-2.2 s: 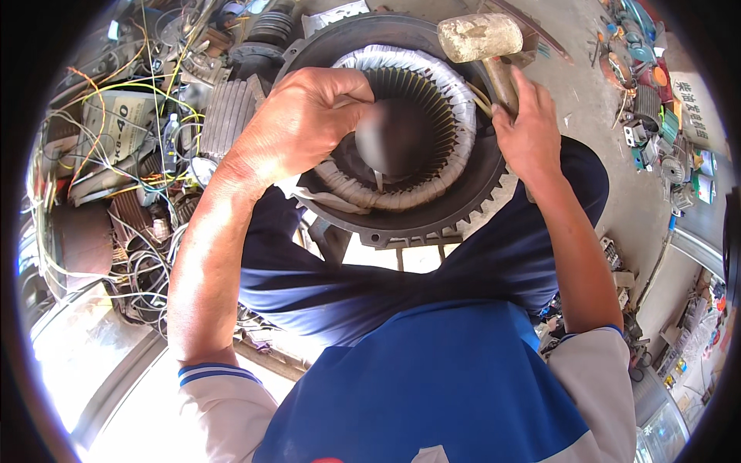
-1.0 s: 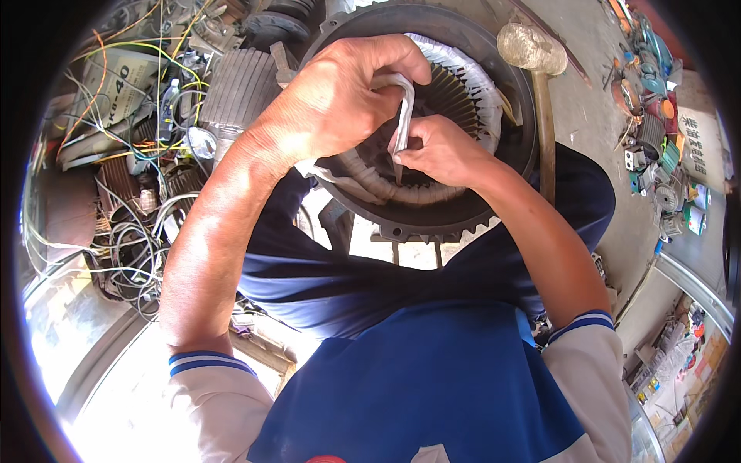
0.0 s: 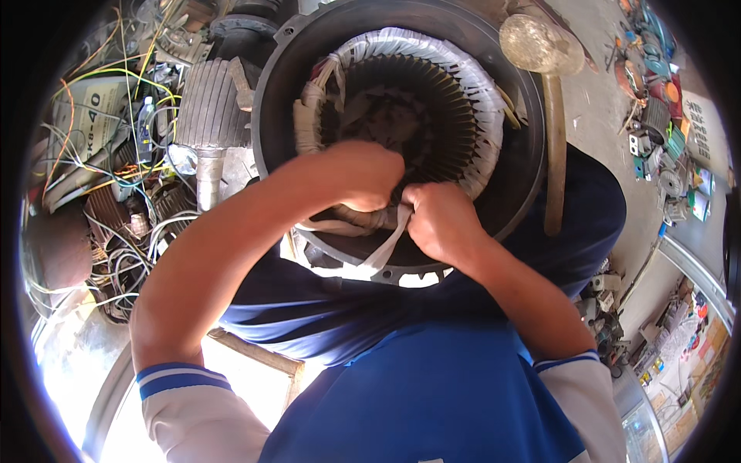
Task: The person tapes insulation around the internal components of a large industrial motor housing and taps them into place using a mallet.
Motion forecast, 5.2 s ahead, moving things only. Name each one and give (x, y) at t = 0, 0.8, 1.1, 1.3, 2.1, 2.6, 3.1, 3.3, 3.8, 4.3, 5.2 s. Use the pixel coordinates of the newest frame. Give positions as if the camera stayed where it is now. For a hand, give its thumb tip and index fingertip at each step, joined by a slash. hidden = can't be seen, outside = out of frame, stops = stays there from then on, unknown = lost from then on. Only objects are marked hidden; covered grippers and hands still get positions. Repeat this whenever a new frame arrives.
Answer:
white cloth insulation tape strip: (387, 243) (391, 241) (388, 240) (371, 236) (329, 138) (341, 133) (348, 192) (344, 217) (315, 112) (306, 185) (341, 171)
left hand: (372, 189)/(367, 192) (385, 203)/(374, 195) (373, 192)/(366, 185) (362, 209)/(353, 197) (279, 14)/(286, 22) (327, 11)/(329, 1) (297, 206)/(302, 194) (327, 233)/(323, 224) (250, 23)/(240, 36) (366, 140)/(394, 119) (324, 126)/(358, 95)
right hand: (414, 211)/(405, 205) (415, 206)/(410, 203) (410, 200)/(403, 197) (399, 204)/(391, 200) (395, 220)/(403, 221) (390, 224)/(399, 222) (387, 231)/(394, 226) (387, 229)/(392, 225) (383, 230)/(395, 227) (388, 234)/(394, 231) (387, 227)/(401, 225)

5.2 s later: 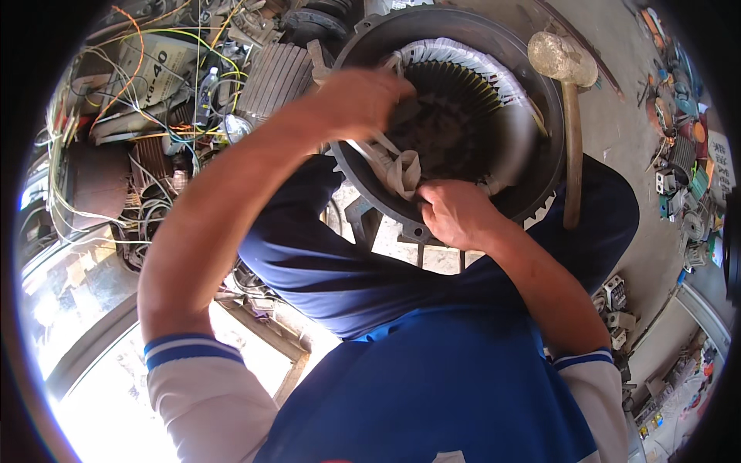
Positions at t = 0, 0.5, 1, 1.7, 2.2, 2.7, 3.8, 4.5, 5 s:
wooden-handled mallet: (566, 73) (566, 73) (566, 73) (566, 73) (587, 72) (444, 126) (444, 143) (487, 117) (481, 266)
white cloth insulation tape strip: (388, 148) (379, 99) (343, 60) (327, 113) (324, 114) (329, 120) (380, 175) (310, 131) (310, 142)
left hand: (379, 107)/(409, 87) (338, 36)/(333, 28) (402, 149)/(422, 139) (419, 155)/(389, 168) (404, 144)/(372, 159) (388, 179)/(348, 184) (379, 185)/(346, 191) (376, 163)/(349, 179) (384, 135)/(364, 158)
right hand: (421, 206)/(433, 208) (420, 208)/(429, 209) (421, 208)/(427, 210) (567, 112)/(586, 79) (582, 134)/(596, 102) (460, 173)/(463, 137) (466, 173)/(473, 159) (493, 208)/(509, 159) (410, 227)/(412, 217)

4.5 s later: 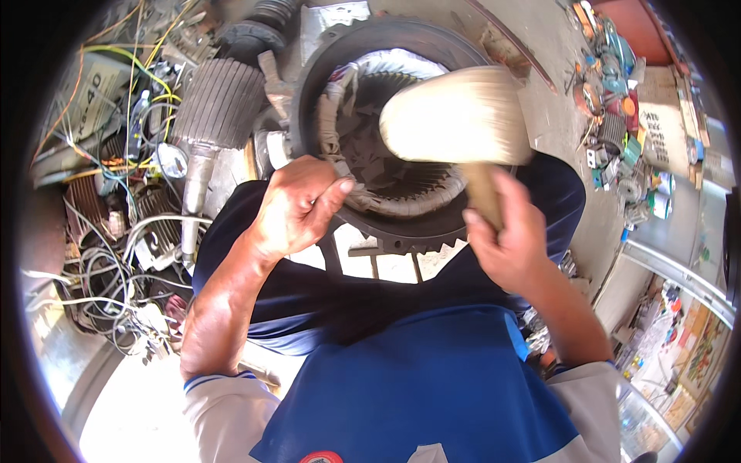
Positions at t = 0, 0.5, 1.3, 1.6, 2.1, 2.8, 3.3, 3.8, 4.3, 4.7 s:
wooden-handled mallet: (463, 127) (493, 266) (482, 272) (543, 152) (514, 76) (521, 84) stops
white cloth insulation tape strip: (278, 150) (272, 163) (345, 188) (350, 177) (381, 182) (401, 170) (375, 126) (383, 139) (367, 229) (364, 239)
left hand: (354, 180)/(324, 200) (359, 150)/(333, 176) (336, 151)/(319, 187) (342, 159)/(323, 186) (378, 159)/(360, 170) (386, 153)/(369, 155) (357, 91)/(344, 81) (394, 95)/(386, 83) (369, 171)/(362, 171) (364, 205)/(361, 203)
right hand: (472, 211)/(485, 165) (408, 241)/(414, 232) (406, 258)/(405, 228) (495, 158)/(504, 115) (511, 102)/(525, 93) (435, 168)/(437, 146) (383, 152)/(387, 151) (378, 185)/(373, 178) (389, 204)/(384, 202) (392, 210)/(388, 210)

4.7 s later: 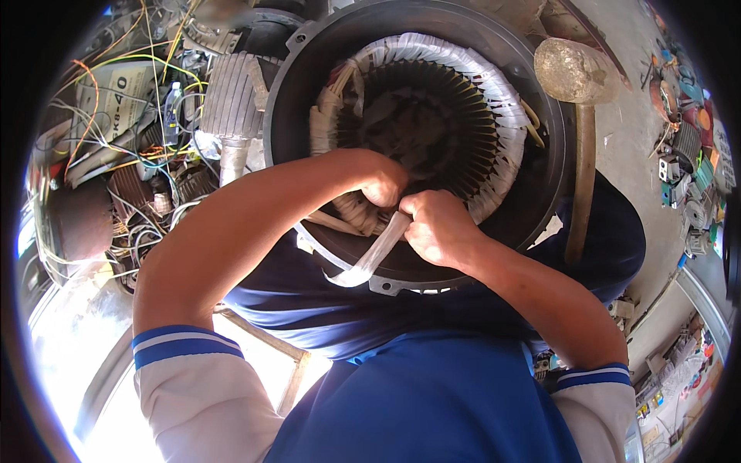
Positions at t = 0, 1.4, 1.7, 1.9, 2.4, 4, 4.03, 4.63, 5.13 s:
wooden-handled mallet: (580, 88) (580, 88) (580, 88) (580, 88) (580, 88) (580, 88) (580, 88) (580, 88) (585, 71)
white cloth insulation tape strip: (380, 249) (353, 227) (348, 230) (368, 176) (192, 146) (305, 186) (306, 191) (349, 180) (344, 235)
left hand: (387, 209)/(387, 204) (349, 187)/(325, 174) (370, 167)/(363, 173) (390, 108)/(393, 113) unknown
right hand: (409, 225)/(407, 222) (387, 197)/(380, 198) (379, 216)/(383, 218) (394, 227)/(396, 230) (421, 237)/(418, 236) (407, 232)/(405, 233) (407, 232)/(405, 233) (405, 216)/(389, 196) (582, 118)/(602, 101)

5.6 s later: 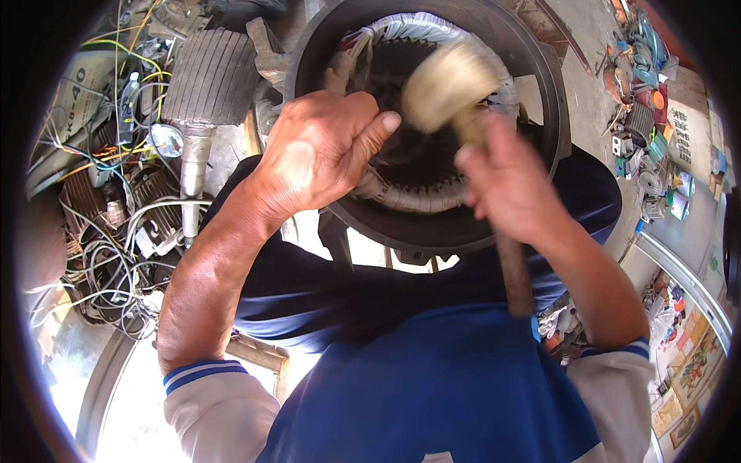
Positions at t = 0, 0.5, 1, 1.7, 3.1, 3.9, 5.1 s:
wooden-handled mallet: (455, 96) (433, 130) (409, 155) (557, 54) (556, 54) (570, 65) (570, 65)
white cloth insulation tape strip: (368, 179) (352, 171) (359, 177) (371, 155) (401, 173) (417, 140) (353, 228)
left hand: (396, 123)/(354, 138) (371, 109)/(336, 141) (377, 129)/(335, 155) (368, 108)/(345, 130) (381, 148)/(391, 139) (437, 113)/(446, 106) (374, 170)/(369, 170)
right hand: (462, 159)/(466, 134) (454, 166)/(454, 159) (432, 182)/(439, 177) (550, 109)/(570, 70) (550, 98)/(568, 78) (388, 172)/(402, 159) (384, 229)/(385, 209)

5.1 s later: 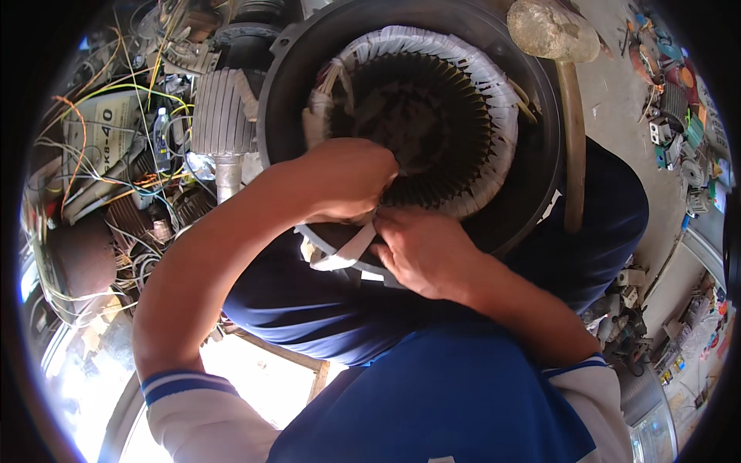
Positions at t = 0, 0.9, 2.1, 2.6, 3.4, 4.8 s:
wooden-handled mallet: (558, 46) (558, 46) (558, 46) (558, 46) (558, 46) (439, 348)
white cloth insulation tape strip: (352, 249) (338, 246) (236, 171) (235, 81) (339, 211) (314, 220)
left hand: (367, 194)/(365, 192) (358, 193)/(360, 189) (170, 131)/(155, 105) (175, 50)/(175, 48) (350, 210)/(333, 205) (323, 123)/(321, 147)
right hand: (382, 249)/(384, 229) (371, 248)/(380, 234) (391, 224)/(394, 216) (385, 232)/(380, 216) (403, 222)/(389, 183) (395, 297)/(390, 287)

